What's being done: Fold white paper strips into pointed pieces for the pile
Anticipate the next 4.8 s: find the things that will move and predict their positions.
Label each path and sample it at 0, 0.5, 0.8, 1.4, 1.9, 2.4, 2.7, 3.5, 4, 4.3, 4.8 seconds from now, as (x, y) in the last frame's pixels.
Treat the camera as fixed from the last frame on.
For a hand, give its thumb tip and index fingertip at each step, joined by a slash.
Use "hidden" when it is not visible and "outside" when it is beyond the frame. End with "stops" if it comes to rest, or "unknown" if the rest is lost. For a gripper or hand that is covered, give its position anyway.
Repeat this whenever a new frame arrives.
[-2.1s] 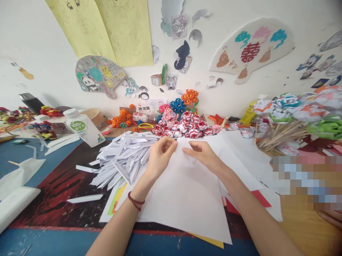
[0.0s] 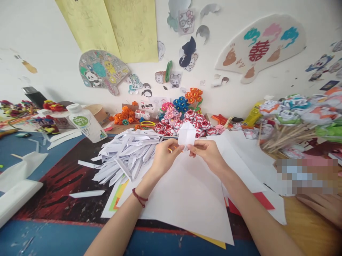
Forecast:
white folded paper strip: (186, 135) (186, 135) (187, 135) (188, 137) (190, 135) (192, 135) (192, 137) (184, 155) (183, 166) (183, 168) (183, 169)
left hand: (184, 145)/(182, 149) (183, 145)/(181, 150) (182, 145)/(180, 151) (183, 145)/(184, 153) (189, 149)/(186, 154) (189, 149)/(186, 156) (182, 145)/(182, 149) (173, 153)/(175, 154) (173, 164)/(174, 165) (172, 164)/(176, 164) (172, 164)/(178, 165)
right hand: (189, 145)/(190, 153) (188, 147)/(186, 150) (187, 147)/(186, 150) (189, 147)/(189, 150) (190, 145)/(190, 149) (191, 144)/(192, 149) (188, 145)/(188, 150) (189, 157)/(195, 159) (192, 166)/(196, 170) (191, 167)/(191, 165) (191, 166)/(189, 164)

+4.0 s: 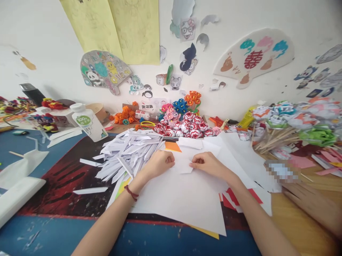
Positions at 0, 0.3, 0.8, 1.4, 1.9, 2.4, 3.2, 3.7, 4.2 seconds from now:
left hand: (173, 163)/(174, 164) (172, 163)/(176, 163) (172, 163)/(177, 164) (173, 164)/(177, 164) (176, 166)/(179, 165) (177, 169)/(179, 167) (176, 170)/(174, 171) (175, 169)/(175, 169) (168, 164)/(174, 167)
right hand: (191, 165)/(194, 168) (190, 166)/(190, 164) (190, 165)/(187, 163) (190, 164)/(188, 165) (190, 164)/(189, 168) (188, 165)/(187, 168) (188, 169)/(188, 173) (197, 169)/(187, 171) (194, 167)/(188, 166)

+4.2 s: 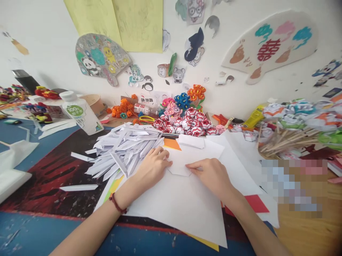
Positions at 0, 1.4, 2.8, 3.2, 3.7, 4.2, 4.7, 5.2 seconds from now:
left hand: (165, 164)/(172, 167) (176, 161)/(176, 164) (174, 172)/(164, 173) (173, 166)/(173, 165) (172, 163)/(175, 164) (172, 163)/(178, 164) (172, 165)/(176, 167) (175, 169)/(175, 169)
right hand: (194, 168)/(187, 166) (185, 166)/(185, 170) (189, 159)/(188, 157) (189, 163)/(190, 164) (188, 166)/(188, 165) (189, 166)/(184, 164) (190, 165)/(184, 167) (190, 167)/(184, 167)

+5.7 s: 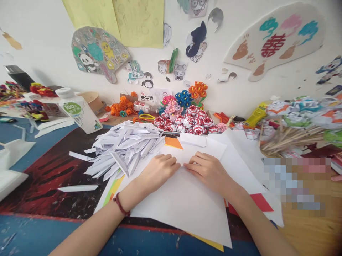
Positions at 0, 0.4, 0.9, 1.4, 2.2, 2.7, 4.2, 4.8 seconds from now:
white folded paper strip: (182, 167) (182, 168) (181, 169) (183, 169) (184, 167) (182, 166) (189, 167) (190, 159)
right hand: (190, 167)/(186, 168) (190, 168)/(186, 169) (190, 168)/(187, 170) (193, 167)/(188, 168) (190, 165)/(189, 169) (194, 166)/(190, 170) (196, 163)/(197, 169) (205, 156)/(202, 161)

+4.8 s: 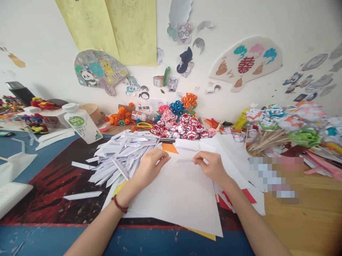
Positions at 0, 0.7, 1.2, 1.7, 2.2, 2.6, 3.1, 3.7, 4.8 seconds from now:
white folded paper strip: (185, 161) (139, 120) hidden hidden hidden hidden hidden hidden hidden
white folded paper strip: (187, 145) (187, 145) (186, 144) (187, 143) (191, 137) (182, 139) (182, 144) (186, 136) (189, 140)
left hand: (170, 159)/(169, 161) (134, 124)/(133, 125) (143, 134)/(143, 126) (172, 142)/(175, 135) (177, 149)/(178, 148) (181, 139)/(179, 135) (189, 143)/(186, 136) (180, 141)/(182, 140) (187, 146)/(189, 135)
right hand: (197, 158)/(195, 163) (188, 142)/(187, 139) (190, 147)/(189, 143) (193, 149)/(191, 145) (198, 142)/(195, 143) (184, 144)/(184, 144) (182, 150)/(181, 149) (186, 140)/(185, 141) (190, 137)/(185, 138)

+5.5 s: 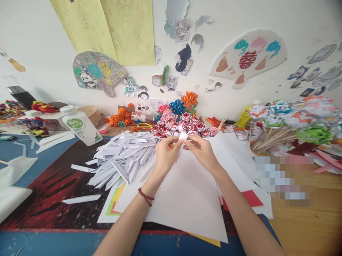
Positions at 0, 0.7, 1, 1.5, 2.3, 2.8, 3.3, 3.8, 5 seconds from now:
white folded paper strip: (182, 143) (183, 146) (183, 147) (183, 148) (186, 156) (187, 155) (192, 147) (196, 146) (199, 143)
left hand: (182, 140)/(183, 140) (184, 142)/(185, 144) (185, 142)/(185, 145) (186, 142)/(184, 146) (181, 139)/(181, 145) (184, 141)/(183, 148) (188, 144)/(187, 150) (193, 148)/(191, 155) (194, 150)/(189, 162)
right hand: (186, 141)/(181, 137) (188, 140)/(188, 139) (189, 140)/(188, 139) (189, 140)/(188, 142) (187, 144)/(187, 148) (189, 142)/(189, 144) (194, 137)/(194, 140) (200, 134)/(199, 137) (204, 131)/(201, 133)

